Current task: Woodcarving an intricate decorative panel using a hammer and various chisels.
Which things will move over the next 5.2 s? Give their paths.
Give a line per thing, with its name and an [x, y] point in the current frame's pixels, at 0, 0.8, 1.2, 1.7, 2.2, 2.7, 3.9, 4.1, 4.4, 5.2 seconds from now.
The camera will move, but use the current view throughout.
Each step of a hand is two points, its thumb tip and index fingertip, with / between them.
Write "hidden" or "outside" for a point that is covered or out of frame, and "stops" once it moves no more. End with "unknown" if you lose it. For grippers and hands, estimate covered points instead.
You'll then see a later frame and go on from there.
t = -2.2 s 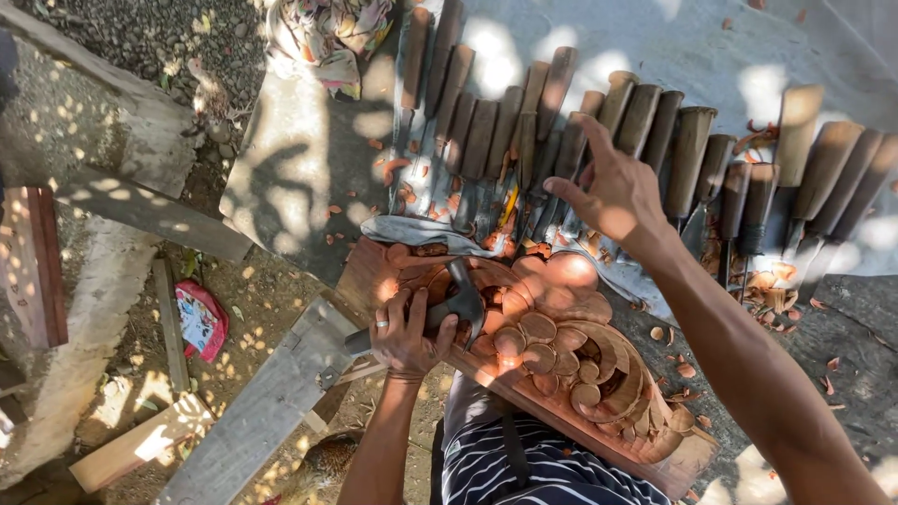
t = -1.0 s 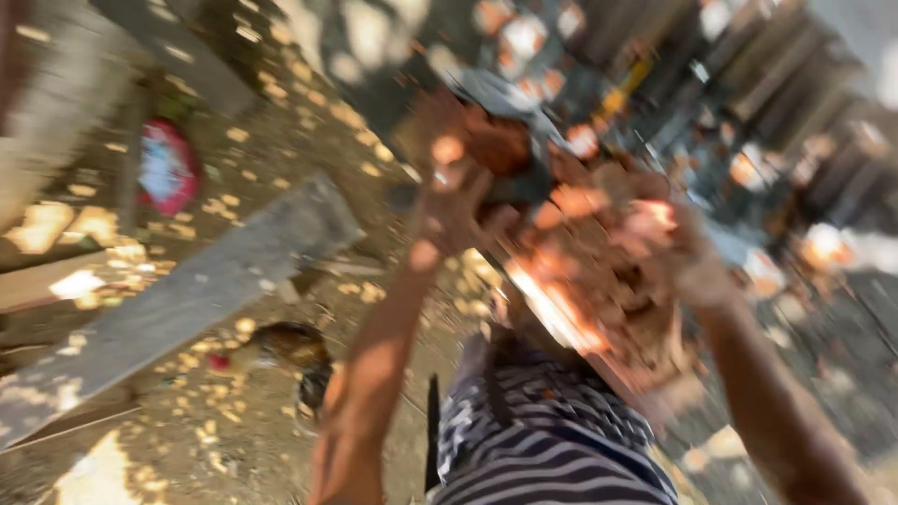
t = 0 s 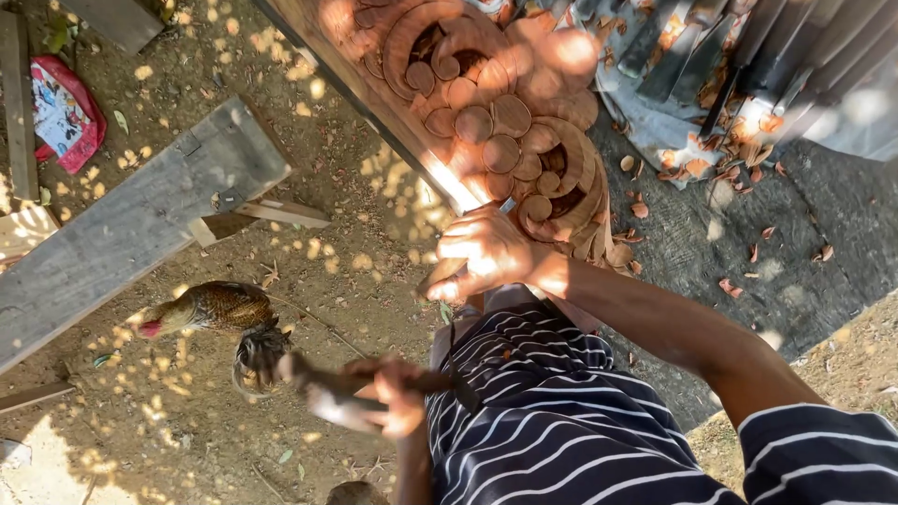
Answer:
claw hammer with dark handle: [358, 389] [428, 326] [384, 366] [358, 386] [433, 322] [368, 348] [412, 305] [417, 329] [384, 358] [419, 362]
narrow chisel with wooden handle: [463, 252] [476, 259] [473, 240] [468, 248] [473, 245] [475, 242] [479, 222] [506, 255] [476, 258] [478, 251]
left hand: [366, 378]/[359, 376] [450, 329]/[449, 323] [425, 331]/[418, 328] [395, 361]/[389, 360] [437, 320]/[445, 328] [409, 321]/[398, 315] [440, 296]/[432, 292] [435, 346]/[439, 333] [418, 354]/[410, 352] [449, 331]/[445, 328]
right hand: [436, 296]/[469, 263] [437, 287]/[476, 259] [439, 241]/[479, 250] [436, 254]/[469, 260] [440, 239]/[478, 255] [446, 229]/[480, 251] [450, 211]/[481, 232] [474, 246]/[503, 263] [441, 267]/[475, 272] [446, 258]/[469, 261]

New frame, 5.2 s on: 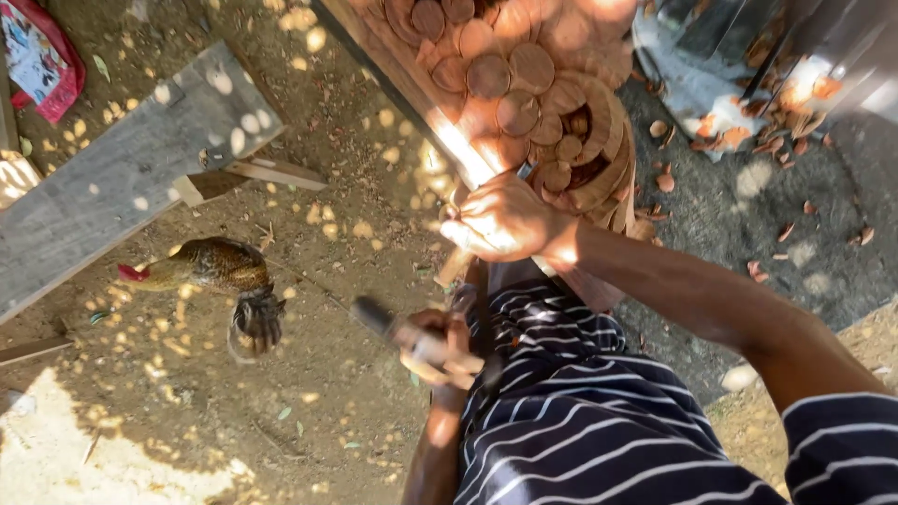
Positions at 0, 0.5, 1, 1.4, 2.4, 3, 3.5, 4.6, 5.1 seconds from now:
claw hammer with dark handle: [421, 341] [437, 342] [418, 329] [412, 319] [369, 270] [388, 283] [386, 349] [479, 332] [423, 344]
narrow chisel with wooden handle: [484, 224] [490, 233] [488, 224] [477, 220] [485, 190] [485, 218] [485, 245] [507, 234] [485, 190]
left hand: [453, 309]/[449, 306] [479, 315]/[464, 304] [444, 325]/[439, 339] [440, 325]/[438, 307] [411, 264]/[406, 264] [429, 285]/[415, 280] [425, 345]/[412, 337] [509, 333]/[492, 327] [447, 321]/[438, 325]
right hand: [450, 233]/[475, 235] [452, 231]/[466, 204] [454, 227]/[496, 235] [440, 223]/[478, 235] [444, 176]/[457, 212] [621, 36]/[614, 6] [448, 262]/[491, 263] [472, 263]/[512, 252] [453, 193]/[487, 210]

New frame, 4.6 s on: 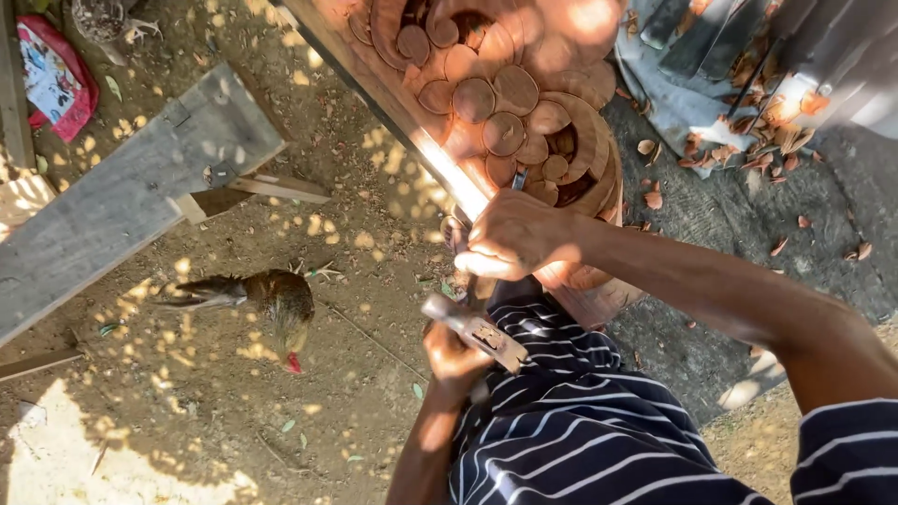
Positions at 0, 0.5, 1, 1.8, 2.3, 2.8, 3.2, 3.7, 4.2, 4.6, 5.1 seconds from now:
claw hammer with dark handle: [474, 334] [419, 346] [358, 352] [404, 263] [385, 289] [364, 292] [409, 263] [383, 252] [404, 163] [384, 76] [361, 48]
narrow chisel with wooden handle: [501, 236] [472, 194] [467, 230] [479, 208] [519, 295] [475, 212] [477, 206] [534, 208] [760, 197] [653, 35] outside
left hand: [504, 335]/[487, 329] [443, 323]/[434, 327] [399, 320]/[394, 319] [423, 265]/[425, 274] [424, 290]/[414, 283] [412, 287]/[403, 282] [439, 270]/[434, 262] [425, 264]/[416, 256] [428, 186]/[395, 178] [392, 109]/[370, 85] [364, 77]/[335, 69]
right hand: [466, 265]/[506, 253] [445, 194]/[479, 211] [439, 230]/[456, 234] [466, 182]/[473, 214] [494, 267]/[526, 288] [454, 188]/[479, 217] [458, 179]/[467, 213] [520, 165]/[522, 192] [797, 159]/[779, 162] outside outside

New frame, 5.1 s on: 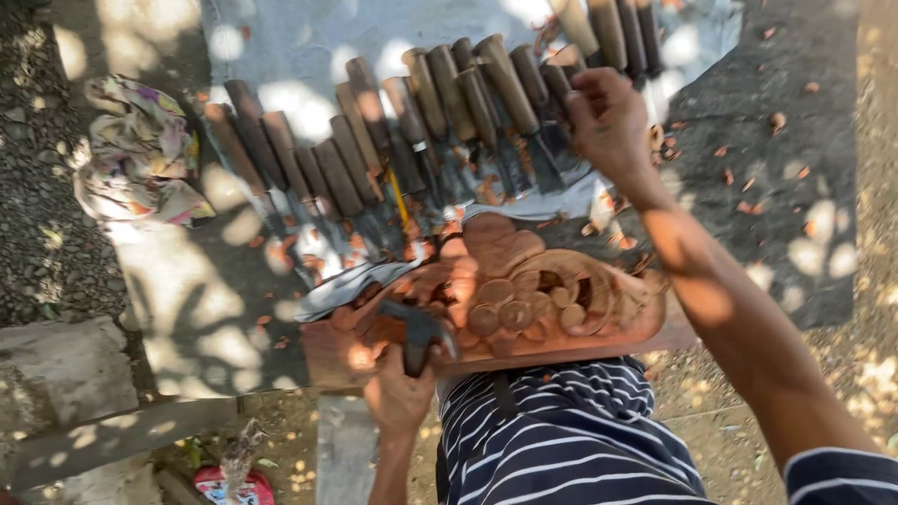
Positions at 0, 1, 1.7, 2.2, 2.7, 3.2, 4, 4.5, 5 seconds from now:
claw hammer with dark handle: [418, 337] [245, 310] [326, 353] [420, 325] [521, 340] [545, 344] [488, 323] [514, 303] [520, 284]
wide gouge with thick brown handle: [373, 119] [373, 119] [491, 238] [584, 370] [638, 307] [635, 304] [620, 301] [642, 302] [647, 368]
left hand: [433, 353]/[413, 361] [272, 300]/[253, 297] [364, 364]/[358, 353] [453, 348]/[436, 313] [546, 371]/[526, 333] [564, 377]/[543, 335] [487, 342]/[486, 326] [521, 339]/[514, 331] [532, 329]/[524, 306]
right hand: [567, 101]/[569, 90] [427, 184]/[433, 165] [487, 263]/[461, 225] [548, 402]/[524, 348] [595, 318]/[576, 303] [606, 304]/[579, 293] [598, 282]/[573, 299] [621, 283]/[595, 297] [623, 353]/[606, 360]

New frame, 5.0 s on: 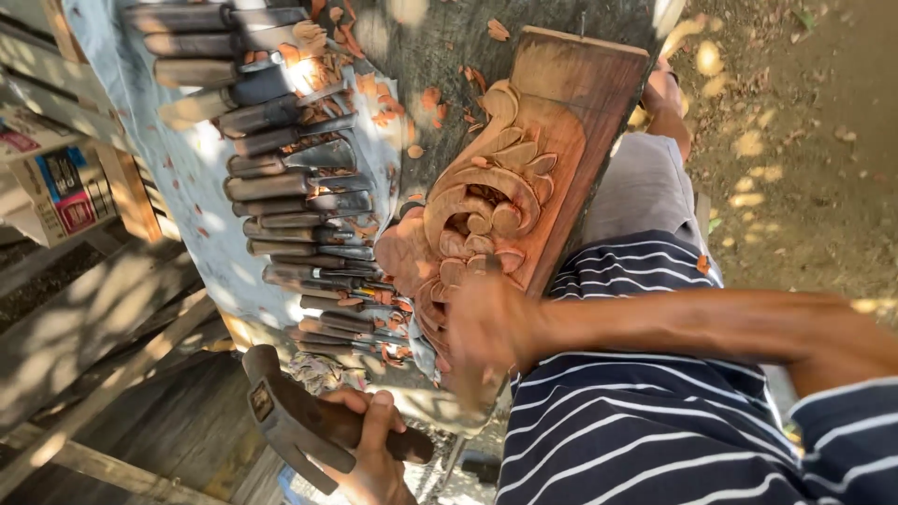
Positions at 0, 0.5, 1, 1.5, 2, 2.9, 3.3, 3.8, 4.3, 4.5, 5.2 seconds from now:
claw hammer with dark handle: [316, 421] [316, 423] [302, 441] [358, 416] [348, 473] [303, 444] [317, 462] [421, 386] [404, 359] [395, 375] [407, 463]
wide gouge with thick brown handle: [480, 330] [457, 306] [453, 301] [446, 295] [439, 294] [446, 299] [450, 309] [452, 307] [504, 188] [618, 38] [454, 354]
left hand: [386, 394]/[355, 401] [382, 400]/[355, 405] [375, 414]/[352, 420] [421, 393]/[410, 402] [401, 397]/[382, 400] [380, 411]/[352, 419] [393, 414]/[371, 424] [423, 391]/[424, 404] [429, 372]/[416, 380] [428, 382]/[421, 383] [437, 430]/[420, 440]
right hand: [450, 342]/[464, 337] [429, 315]/[457, 318] [431, 302]/[454, 309] [434, 285]/[450, 299] [434, 270]/[458, 279] [432, 296]/[457, 301] [435, 301]/[460, 306] [442, 300]/[457, 308] [481, 203]/[485, 190] [565, 29]/[553, 44] [455, 431]/[477, 387]

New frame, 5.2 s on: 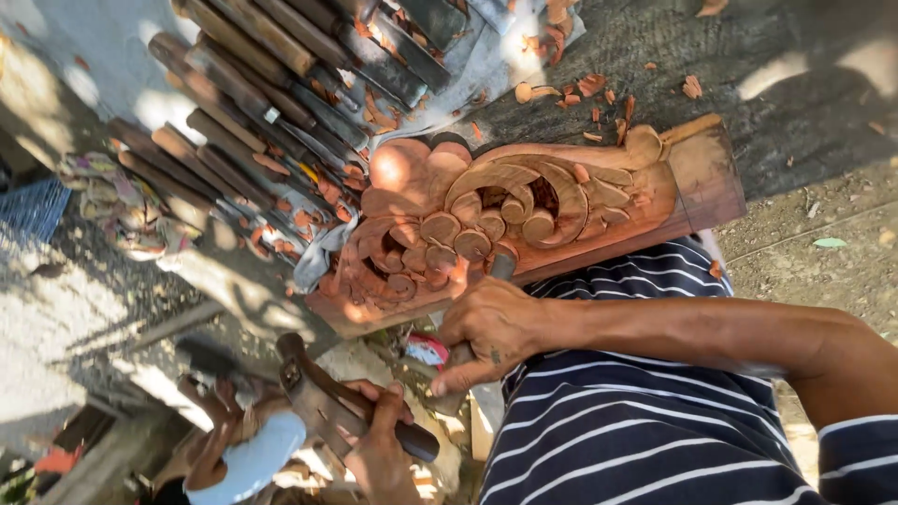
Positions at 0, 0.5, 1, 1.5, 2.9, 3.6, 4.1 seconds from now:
claw hammer with dark handle: [344, 410] [336, 475] [363, 451] [334, 471] [370, 361] [355, 354] [358, 369]
wide gouge with thick brown handle: [474, 323] [458, 305] [464, 299] [457, 309] [575, 313] [612, 280] [598, 223]
left hand: [390, 387]/[366, 391] [421, 429]/[394, 439] [429, 397]/[414, 406] [415, 425]/[390, 437] [398, 383]/[387, 377] [378, 379]/[366, 373] [376, 405]/[358, 383]
right hand: [447, 399]/[466, 361] [425, 332]/[460, 326] [431, 302]/[460, 316] [428, 319]/[458, 321] [494, 360]/[520, 249] [559, 281]/[571, 270] [535, 240]/[540, 236]

